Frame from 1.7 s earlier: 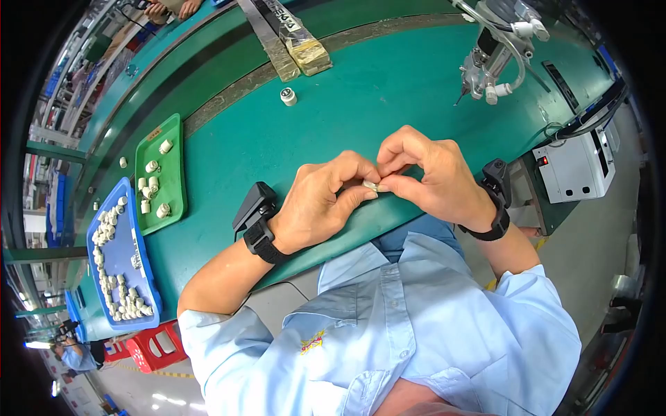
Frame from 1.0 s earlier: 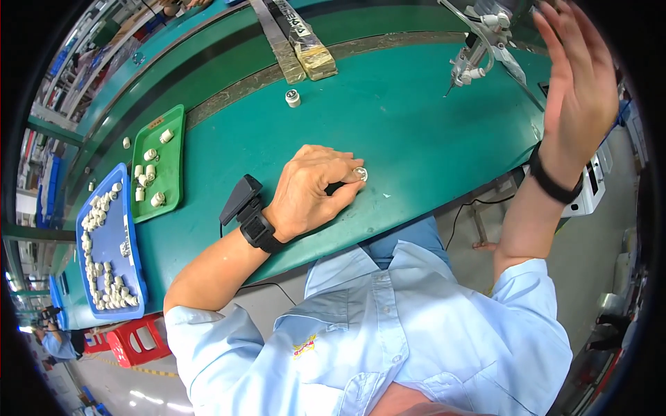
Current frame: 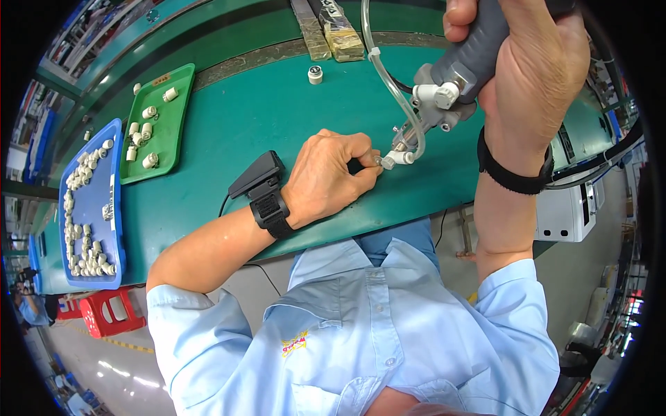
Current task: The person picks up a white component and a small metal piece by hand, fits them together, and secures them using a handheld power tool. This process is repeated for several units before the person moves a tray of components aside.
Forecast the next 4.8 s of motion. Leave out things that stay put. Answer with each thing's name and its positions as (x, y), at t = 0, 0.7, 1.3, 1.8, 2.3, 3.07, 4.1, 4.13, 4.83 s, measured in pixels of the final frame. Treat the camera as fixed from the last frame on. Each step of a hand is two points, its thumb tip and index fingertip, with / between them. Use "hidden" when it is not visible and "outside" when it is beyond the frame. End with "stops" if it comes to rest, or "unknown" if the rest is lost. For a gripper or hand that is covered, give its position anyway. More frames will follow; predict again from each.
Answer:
gray power screwdriver: (473, 57) (460, 64) (445, 60) (452, 55) (483, 50) (454, 59) (429, 71) (422, 72) (569, 45)
white cylindrical component: (377, 160) (377, 158) (375, 160) (376, 161) (376, 164) (374, 164) (368, 167) (366, 167) (303, 92)
left hand: (370, 168)/(362, 169) (368, 172)/(362, 168) (368, 171)/(364, 166) (371, 170)/(363, 162) (376, 168)/(368, 140) (374, 169)/(368, 139) (368, 169)/(365, 139) (365, 168)/(362, 139) (305, 92)/(299, 78)

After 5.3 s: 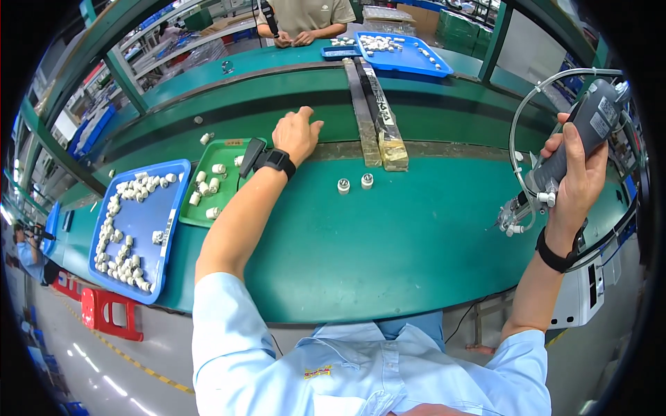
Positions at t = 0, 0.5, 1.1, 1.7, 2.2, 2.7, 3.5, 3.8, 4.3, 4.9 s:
gray power screwdriver: (572, 148) (574, 151) (544, 170) stops
white cylindrical component: (296, 128) (305, 119) (399, 231) (422, 265) (428, 271) (431, 275) (419, 276) (417, 277) (420, 277) (407, 272)
left hand: (319, 124)/(310, 117) (306, 125)/(301, 116) (387, 243)/(391, 221) (394, 267)/(401, 256) (397, 281)/(404, 271) (404, 288)/(407, 274) (401, 291)/(399, 273) (398, 290)/(396, 273) (396, 285)/(402, 277) (391, 270)/(388, 268)
right hand: (567, 125)/(564, 114) (596, 158)/(613, 145) (404, 239)/(410, 218) (415, 267)/(416, 261) (416, 272)/(412, 264) (415, 280)/(416, 271) (416, 286)/(411, 280) (413, 285)/(409, 281) (408, 277)/(414, 262) (607, 142)/(594, 123)

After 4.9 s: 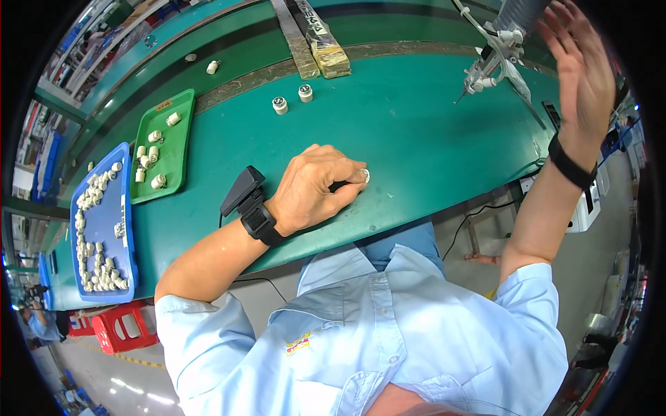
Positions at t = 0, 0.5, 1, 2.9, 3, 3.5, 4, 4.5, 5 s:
gray power screwdriver: (513, 21) (514, 22) (456, 60) (447, 63) (442, 65) (437, 67) (432, 69) stops

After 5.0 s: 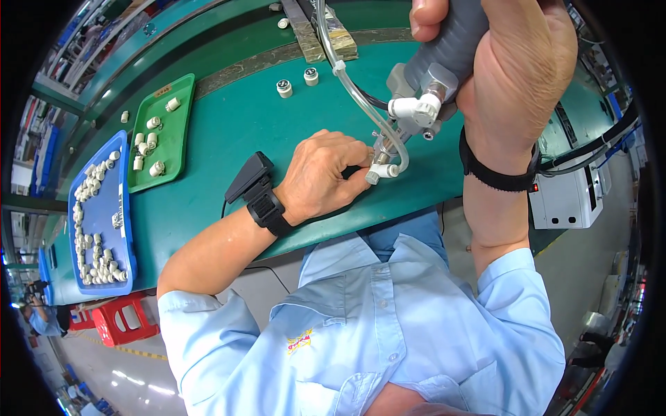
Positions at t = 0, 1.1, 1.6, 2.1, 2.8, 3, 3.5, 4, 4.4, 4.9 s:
gray power screwdriver: (445, 54) (446, 57) (459, 52) (447, 52) (447, 55) (448, 55) (442, 54) (431, 52) (498, 36) (501, 40)
left hand: (367, 175)/(363, 168) (365, 173)/(365, 168) (368, 173)/(364, 167) (364, 172)/(361, 167) (366, 171)/(356, 167) (367, 172)/(357, 168) (367, 172)/(360, 167) (362, 168)/(357, 163) (371, 175)/(361, 168) (375, 172)/(365, 155)

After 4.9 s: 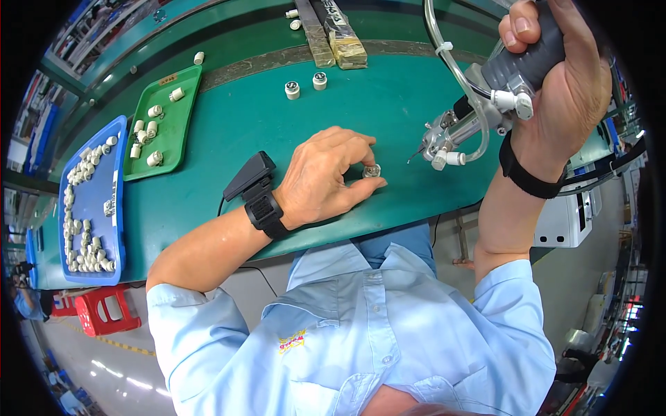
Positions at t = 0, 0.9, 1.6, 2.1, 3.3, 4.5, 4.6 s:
gray power screwdriver: (515, 71) (546, 63) (520, 14) (539, 23) (525, 14) outside outside
left hand: (375, 182)/(367, 164) (360, 138)/(358, 136) (359, 113)/(356, 109) (301, 35)/(302, 34) (256, 39)/(247, 35) (332, 105)/(331, 95) (335, 107)/(334, 97)

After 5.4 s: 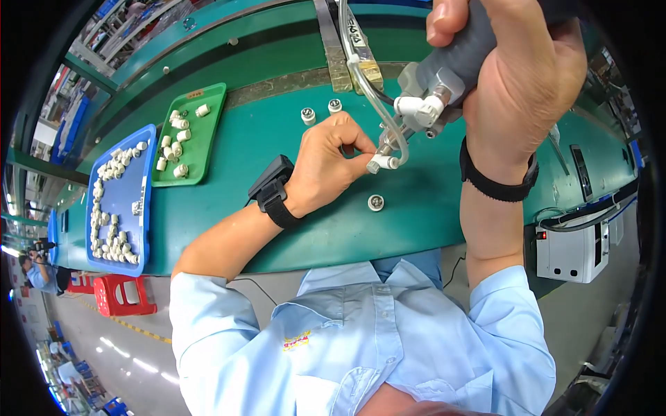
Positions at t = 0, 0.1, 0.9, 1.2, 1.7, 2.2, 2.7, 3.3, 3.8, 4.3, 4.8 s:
gray power screwdriver: (458, 60) (456, 67) (465, 129) (448, 133) (420, 145) (507, 93) (479, 95) (437, 122) (405, 141) (558, 72) (556, 75)
white cylindrical component: (376, 203) (376, 203) (376, 201) (376, 200) (375, 202) (382, 199) (379, 196) (378, 198) (378, 197) (367, 164) (326, 108)
left hand: (373, 164)/(371, 158) (375, 164)/(368, 159) (373, 210)/(374, 189) (374, 208)/(374, 195) (373, 209)/(372, 194) (377, 208)/(374, 192) (377, 207)/(375, 189) (375, 209)/(375, 190) (372, 205)/(374, 189) (361, 173)/(361, 157) (318, 108)/(317, 90)
right hand: outside outside (462, 15)/(461, 16) (437, 23)/(446, 18) (384, 41)/(413, 26) outside outside (423, 7)/(430, 10) (368, 35)/(387, 40) unknown

